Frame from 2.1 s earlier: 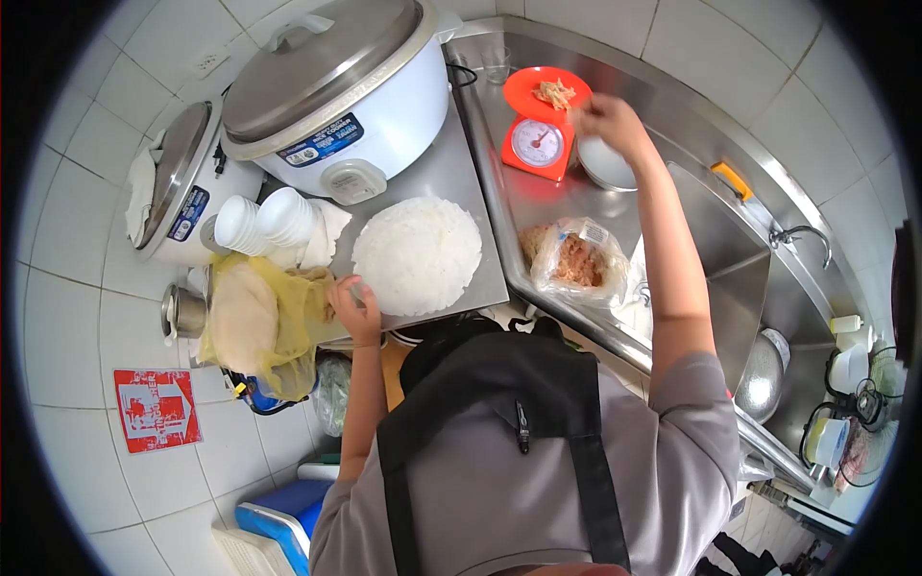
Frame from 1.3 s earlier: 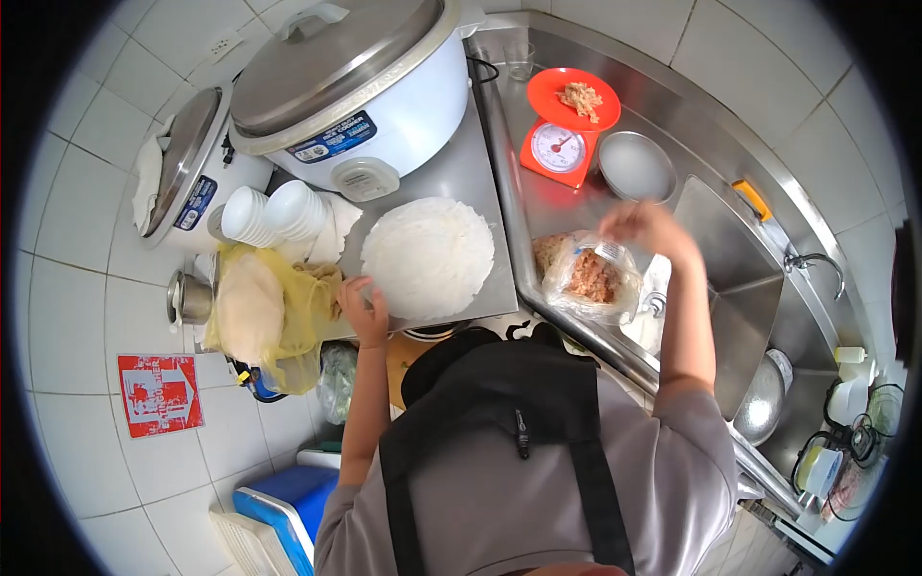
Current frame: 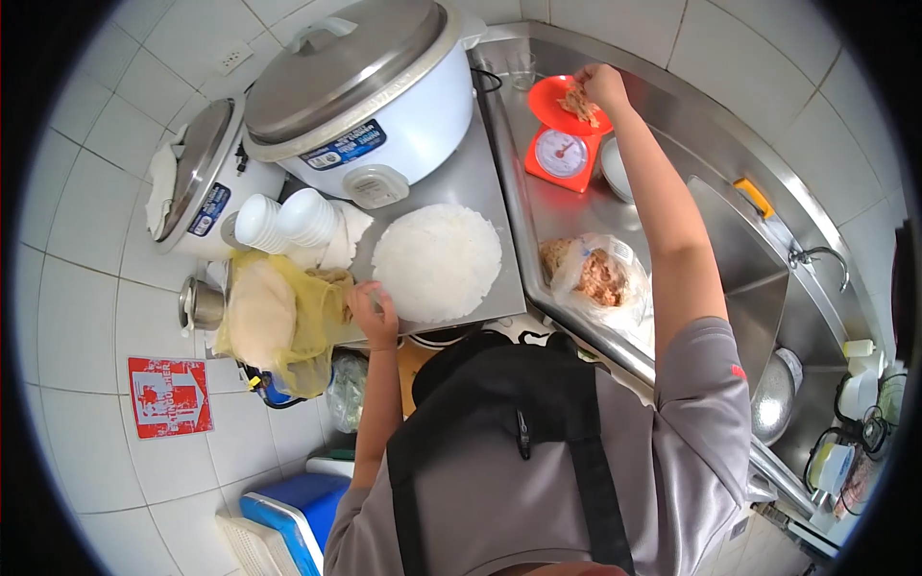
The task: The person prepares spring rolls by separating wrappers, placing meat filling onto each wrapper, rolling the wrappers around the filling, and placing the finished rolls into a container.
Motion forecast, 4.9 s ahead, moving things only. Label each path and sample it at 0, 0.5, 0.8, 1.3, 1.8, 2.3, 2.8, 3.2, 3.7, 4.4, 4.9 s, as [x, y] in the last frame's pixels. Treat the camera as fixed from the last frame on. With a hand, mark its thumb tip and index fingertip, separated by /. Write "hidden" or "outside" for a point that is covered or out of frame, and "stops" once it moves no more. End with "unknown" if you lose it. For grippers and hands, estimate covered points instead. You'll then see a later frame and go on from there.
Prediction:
portion of ground meat filling: [579, 105] [579, 105] [579, 105] [578, 107] [568, 109] [419, 264] [426, 261] [431, 263] [436, 259] [417, 265] [416, 272]
right hand: [584, 83]/[575, 79] [588, 71]/[579, 69] [581, 82]/[571, 77] [564, 91]/[565, 92] [567, 106]/[556, 96] [434, 270]/[405, 254] [441, 268]/[435, 258] [443, 274]/[436, 254] [453, 277]/[443, 232] [438, 272]/[429, 245] [428, 280]/[420, 264]

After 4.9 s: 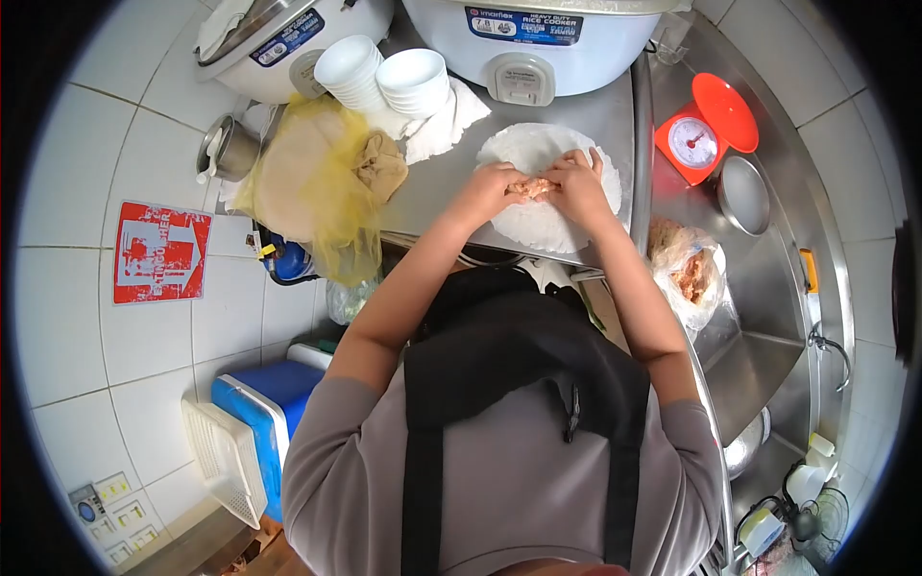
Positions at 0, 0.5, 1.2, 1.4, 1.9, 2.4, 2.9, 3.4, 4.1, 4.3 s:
portion of ground meat filling: [533, 189] [518, 187] [526, 193] [538, 189] [559, 187] [564, 190] [558, 190] [558, 189] [545, 187] [544, 188]
left hand: [524, 202]/[528, 176] [509, 199]/[514, 171] [518, 199]/[518, 180] [529, 199]/[530, 178] [553, 201]/[553, 180] [584, 196]/[584, 182] [596, 197]/[588, 188] [555, 204]/[554, 182] [514, 200]/[513, 183] [505, 206]/[506, 184]
right hand: [542, 202]/[540, 182] [521, 196]/[522, 185] [529, 202]/[533, 182] [549, 206]/[554, 183] [571, 202]/[574, 180] [586, 198]/[589, 178] [594, 199]/[595, 183] [573, 197]/[569, 177] [525, 196]/[525, 185] [517, 197]/[518, 185]

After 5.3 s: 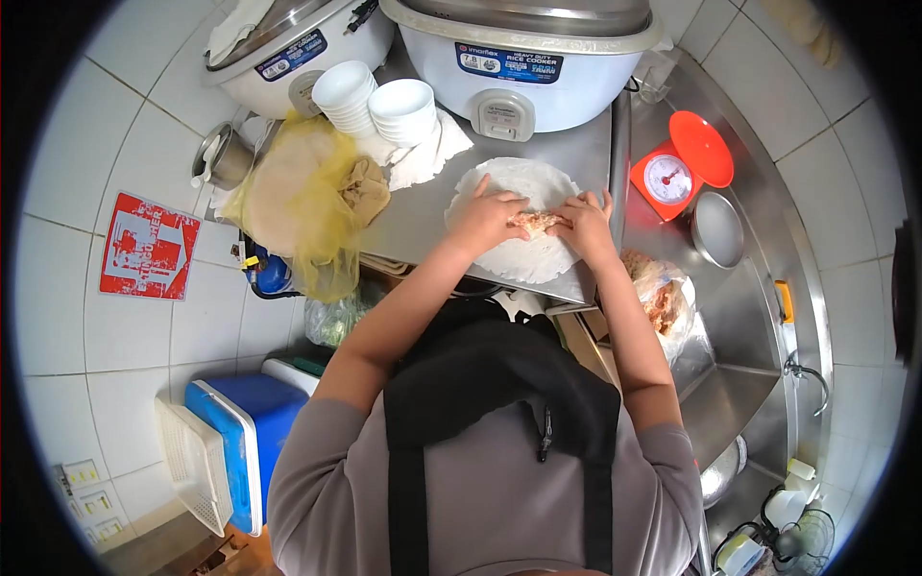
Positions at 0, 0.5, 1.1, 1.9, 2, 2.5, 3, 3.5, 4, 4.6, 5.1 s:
round white spring roll wrapper: [520, 219] [520, 219] [519, 218] [530, 198] [525, 190] [523, 194] [522, 195] [523, 203] [527, 212] [511, 212] [517, 213]
left hand: [527, 228]/[530, 208] [511, 228]/[511, 212] [489, 250]/[489, 230] [512, 195]/[508, 187] [513, 178]/[502, 168] [508, 150]/[497, 170] [506, 143]/[508, 172] [526, 149]/[517, 171] [526, 166]/[524, 175] [458, 217]/[450, 210] [481, 209]/[490, 209]
right hand: [551, 234]/[554, 218] [570, 235]/[576, 211] [558, 258]/[558, 252] [552, 168]/[569, 172] [552, 156]/[561, 158] [494, 205]/[501, 199] [471, 221]/[480, 207] [502, 230]/[507, 214] [530, 240]/[532, 216] [561, 237]/[560, 217] [527, 228]/[528, 204]

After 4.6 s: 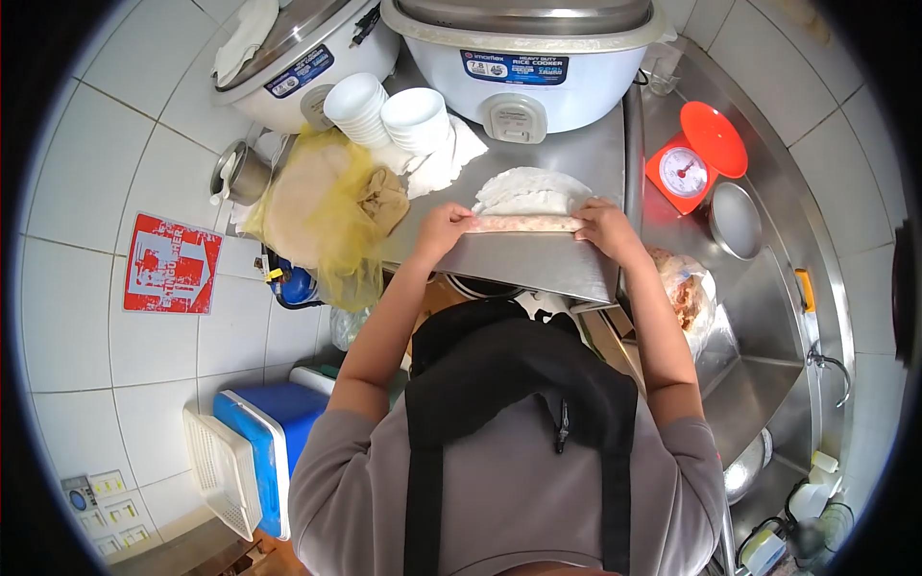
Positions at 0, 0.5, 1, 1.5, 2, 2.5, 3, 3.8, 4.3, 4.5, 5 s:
round white spring roll wrapper: [529, 215] [534, 215] [540, 217] [539, 220] [543, 221] [536, 223] [537, 217] [537, 202] [546, 204] [546, 204] [538, 204]
left hand: [477, 222]/[469, 216] [499, 214]/[508, 213] [531, 171]/[544, 181] [536, 180]/[545, 188] [548, 247]/[551, 227] [488, 233]/[488, 221] [517, 231]/[522, 218] [513, 217]/[516, 197] [493, 218]/[494, 199] stops
right hand: [580, 237]/[577, 217] [546, 230]/[545, 205] [496, 243]/[488, 224] [549, 240]/[549, 227] [567, 245]/[568, 233] [584, 239]/[584, 229] [558, 228]/[555, 220] [555, 204]/[553, 199] [722, 225]/[732, 236] [728, 236]/[735, 253] [674, 176]/[643, 178]

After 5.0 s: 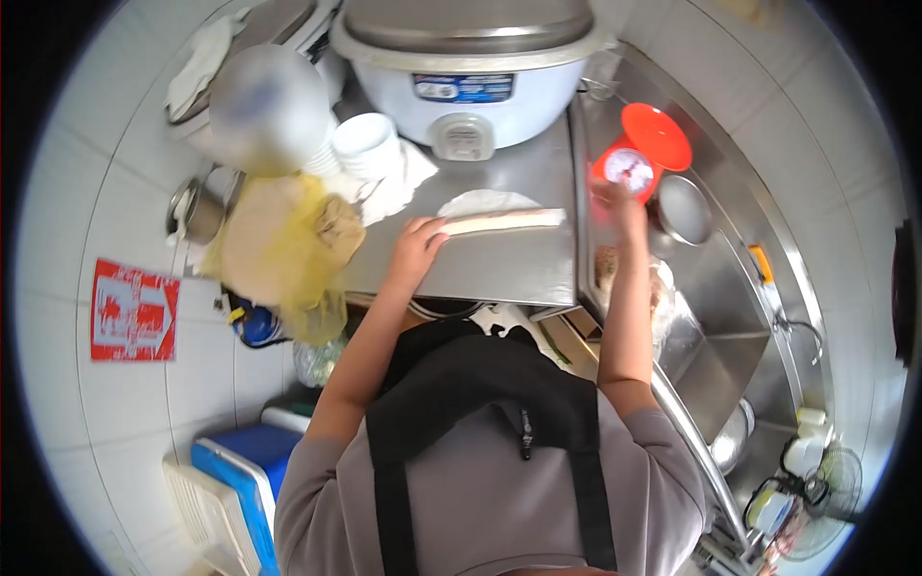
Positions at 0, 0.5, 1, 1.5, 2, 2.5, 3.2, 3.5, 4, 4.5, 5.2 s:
round white spring roll wrapper: [493, 219] [482, 220] [486, 220] [484, 220] [493, 238] [489, 227] [497, 205] [511, 180] [517, 199] [492, 234] [459, 224]
left hand: [446, 237]/[443, 221] [445, 240]/[443, 224] [443, 238]/[441, 221] [456, 239]/[452, 215] [474, 256]/[480, 234] [480, 239]/[486, 222] [491, 219]/[491, 196] [545, 177]/[529, 162] [550, 164]/[540, 156] [541, 227]/[525, 213] [516, 194]/[507, 178]
right hand: [621, 177]/[591, 182] [476, 210]/[510, 202] [459, 216]/[485, 209] [529, 221]/[533, 205] [531, 241]/[532, 233] [502, 224]/[500, 220] [535, 217]/[530, 196] [543, 175]/[553, 158] [533, 177]/[534, 161] [543, 199]/[515, 197] [467, 167]/[432, 123]

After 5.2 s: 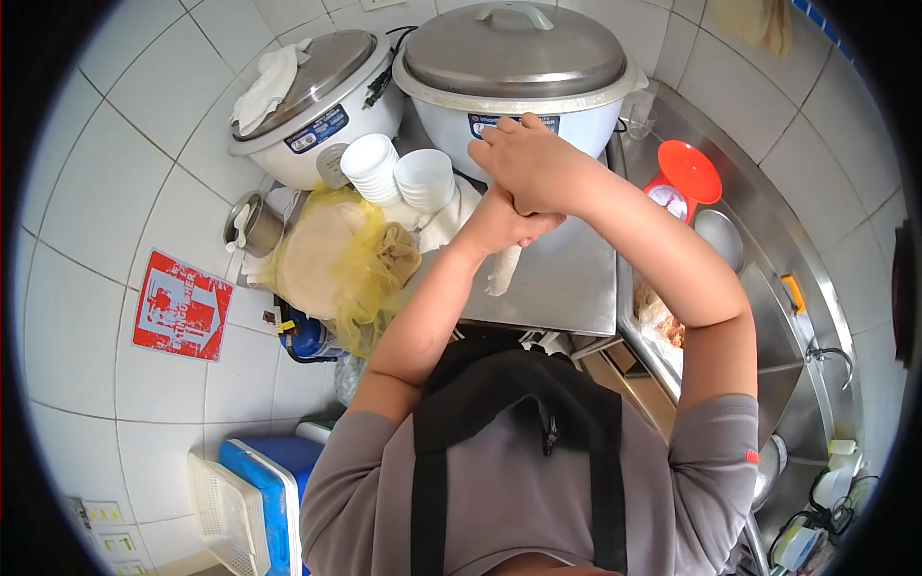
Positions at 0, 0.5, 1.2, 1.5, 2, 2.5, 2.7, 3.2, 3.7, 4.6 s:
round white spring roll wrapper: [511, 246] [504, 212] [543, 225] [545, 219] [541, 254] [533, 261] [529, 250] [528, 242] [547, 267] [546, 266]
left hand: [561, 221]/[553, 207] [436, 126]/[453, 174] [568, 218]/[565, 229] [580, 206]/[573, 202] [583, 260]/[567, 259] [580, 249]/[574, 242] [571, 236]/[565, 218] [521, 171]/[511, 207] [521, 241]/[521, 228] [518, 274]/[514, 255]
right hand: [519, 198]/[489, 158] [527, 262]/[512, 245] [609, 195]/[599, 148] [562, 221]/[565, 192] [576, 252]/[556, 227] [560, 233]/[548, 231] [543, 212]/[527, 193] [535, 249]/[532, 218] [581, 275]/[583, 253] [597, 257]/[595, 252]

